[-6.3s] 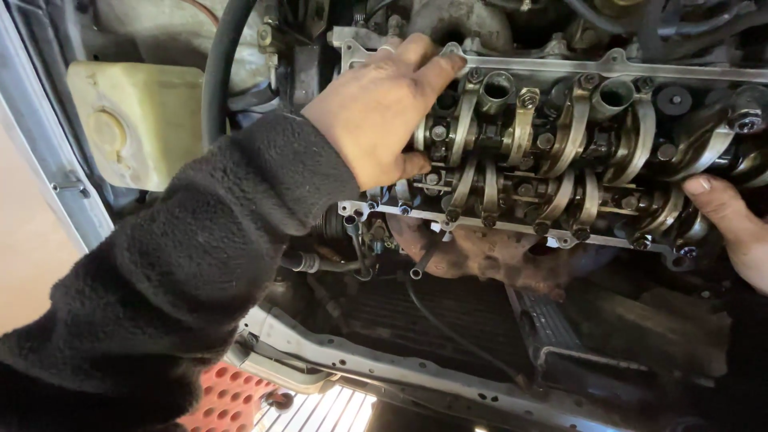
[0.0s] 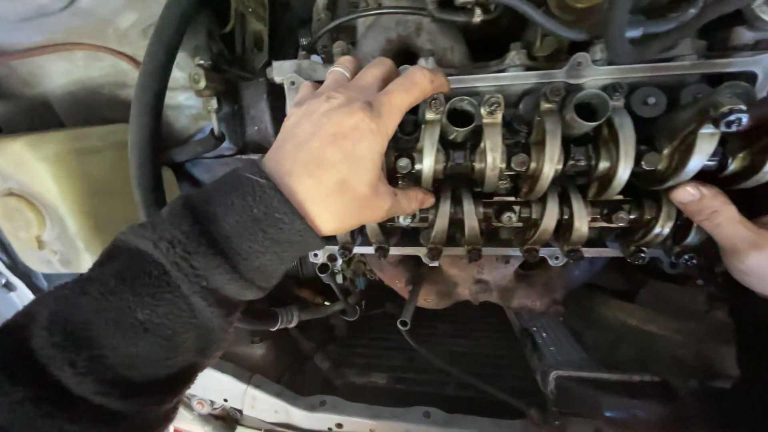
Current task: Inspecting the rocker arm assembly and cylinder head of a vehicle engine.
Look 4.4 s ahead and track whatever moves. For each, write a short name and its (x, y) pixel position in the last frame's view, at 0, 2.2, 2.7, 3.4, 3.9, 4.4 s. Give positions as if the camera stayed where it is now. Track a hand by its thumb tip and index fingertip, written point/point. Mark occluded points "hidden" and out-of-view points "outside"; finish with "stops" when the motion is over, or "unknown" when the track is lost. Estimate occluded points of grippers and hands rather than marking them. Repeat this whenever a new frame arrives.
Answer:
rocker arm shaft assembly with long rocker arms: (544, 162) hidden (561, 165) (554, 163) (582, 157) (596, 152)

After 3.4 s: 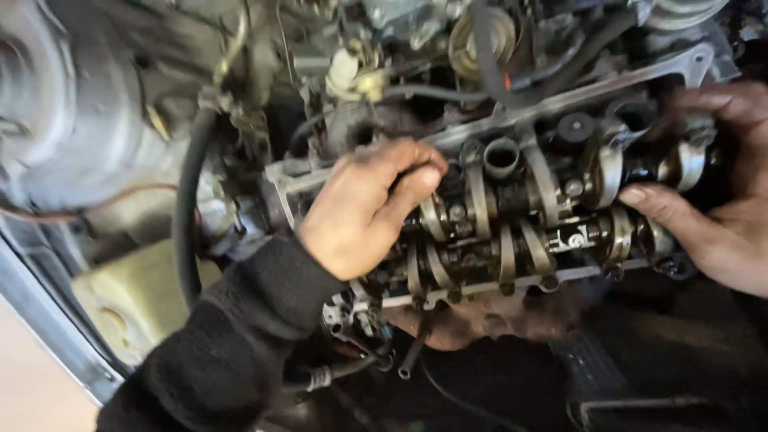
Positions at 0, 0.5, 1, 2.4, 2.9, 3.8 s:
rocker arm shaft assembly with long rocker arms: (482, 209) (494, 204) (499, 200) (489, 207) (487, 198) (495, 201)
left hand: (434, 176)/(436, 167) (443, 174)/(442, 152) (441, 170)/(445, 154) (438, 167)/(443, 160) (437, 169)/(444, 160) (454, 184)/(442, 155)
right hand: (629, 185)/(690, 109) (638, 184)/(688, 98) (645, 182)/(696, 92) (634, 178)/(686, 104) (645, 164)/(607, 172) (653, 171)/(619, 154)

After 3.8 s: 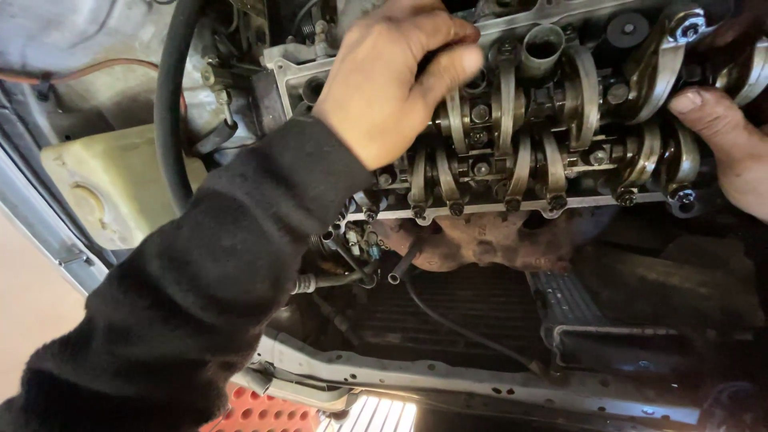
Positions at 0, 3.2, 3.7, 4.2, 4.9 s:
rocker arm shaft assembly with long rocker arms: (506, 112) (482, 115) (482, 115) (519, 111) (518, 119)
left hand: (472, 66)/(463, 33) (455, 96)/(450, 34) (453, 66)/(432, 55) (426, 59)/(401, 64) (454, 93)/outside

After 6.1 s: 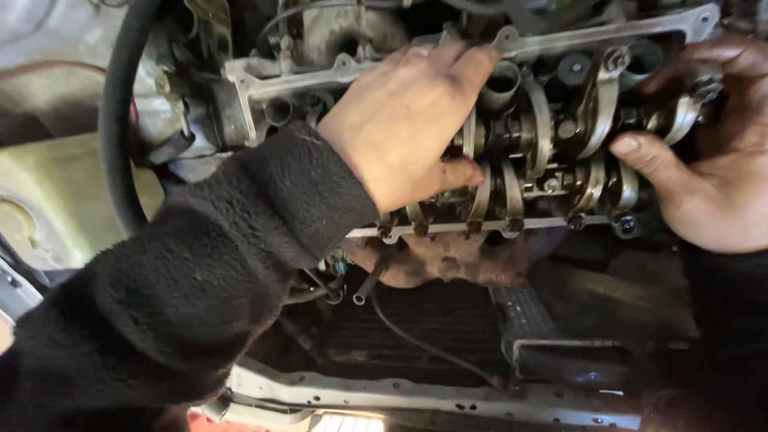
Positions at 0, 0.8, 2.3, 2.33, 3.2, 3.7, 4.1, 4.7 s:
rocker arm shaft assembly with long rocker arms: (473, 139) (478, 141) (471, 136) (471, 135) (495, 134) (502, 130) (506, 130) (508, 128)
left hand: (473, 171)/(476, 45) (463, 173)/(485, 71) (475, 155)/(489, 28) (475, 156)/(489, 28) (534, 166)/(546, 46) (535, 165)/(572, 36) (538, 149)/(563, 32) (538, 154)/(580, 48)
right hand: (615, 139)/(696, 66) (625, 149)/(594, 142) (619, 145)/(690, 76) (618, 143)/(690, 76) (612, 141)/(700, 55) (621, 137)/(703, 45) (619, 140)/(692, 66) (627, 144)/(682, 94)

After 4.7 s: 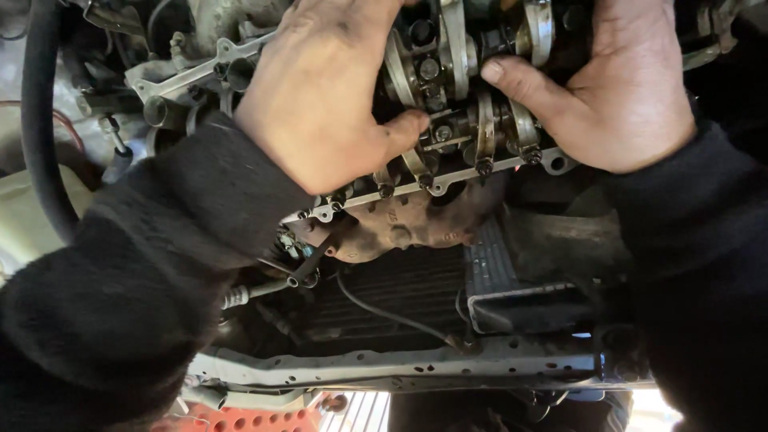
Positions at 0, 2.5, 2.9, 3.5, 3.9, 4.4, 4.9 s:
rocker arm shaft assembly with long rocker arms: (374, 86) (385, 83) (381, 87) (379, 86) (368, 83) (362, 82) (299, 113)
left hand: (420, 108)/outside (502, 73)/(486, 13) (498, 75)/(470, 2) (493, 80)/outside (489, 72)/outside (489, 66)/outside (284, 129)/(234, 58)
right hand: (518, 77)/(548, 6) (577, 24)/(565, 21) (566, 6)/(555, 4) outside outside outside (460, 53)/outside

